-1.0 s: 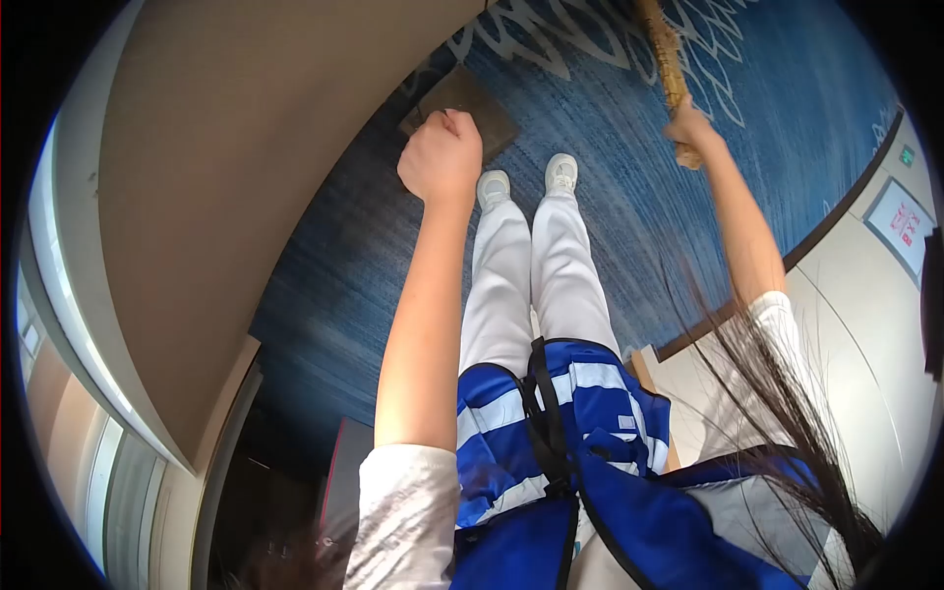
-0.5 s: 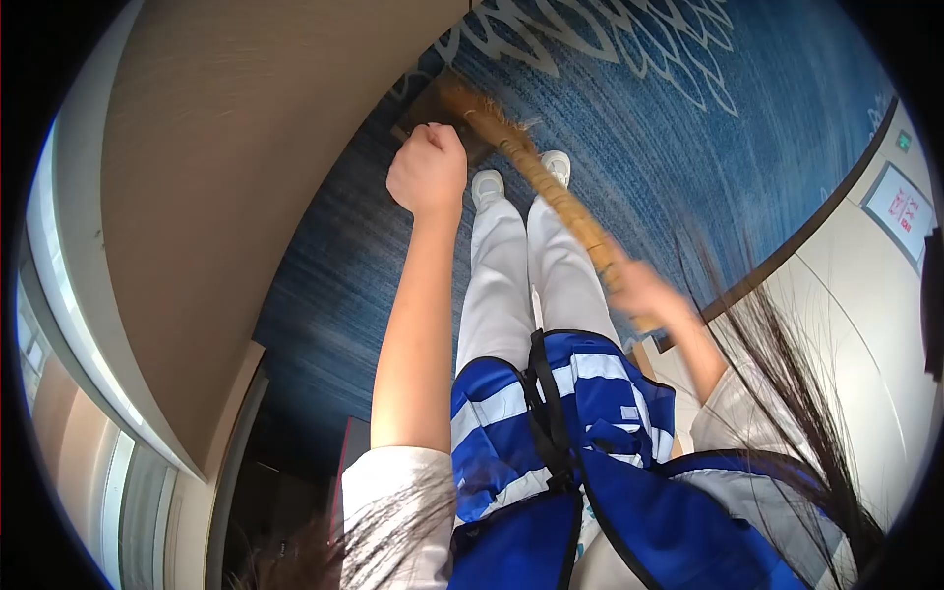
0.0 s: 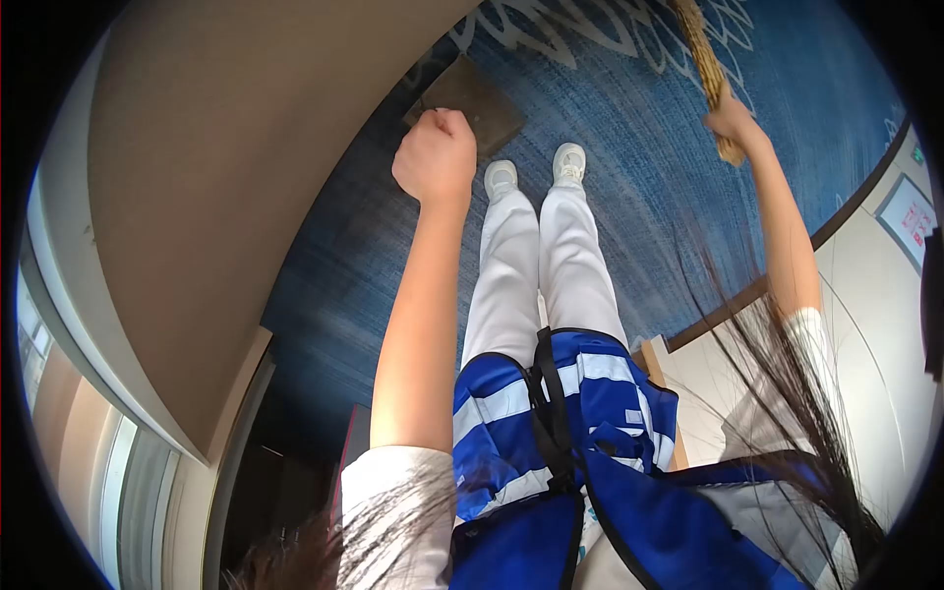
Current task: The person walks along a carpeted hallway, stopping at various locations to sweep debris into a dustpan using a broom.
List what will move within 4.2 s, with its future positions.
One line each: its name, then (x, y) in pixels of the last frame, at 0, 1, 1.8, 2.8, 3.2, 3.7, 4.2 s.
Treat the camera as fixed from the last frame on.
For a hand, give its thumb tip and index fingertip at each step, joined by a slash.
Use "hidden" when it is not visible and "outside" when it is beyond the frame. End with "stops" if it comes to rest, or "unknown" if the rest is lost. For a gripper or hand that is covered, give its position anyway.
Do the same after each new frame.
straw broom: (705, 62) (685, 257) hidden (842, 315) (866, 272) (871, 301) (889, 277)
long-handled metal dustpan: (472, 103) (521, 139) hidden (904, 185) (909, 193) (910, 182) hidden
left hand: (444, 114)/(444, 131) (473, 150)/(455, 177) (706, 141)/(680, 176) unknown
right hand: (710, 122)/(723, 83) (683, 386)/(691, 354) (739, 351)/(729, 350) (850, 292)/(844, 288) (860, 286)/(857, 283) (871, 305)/(870, 308) (889, 282)/(888, 285)

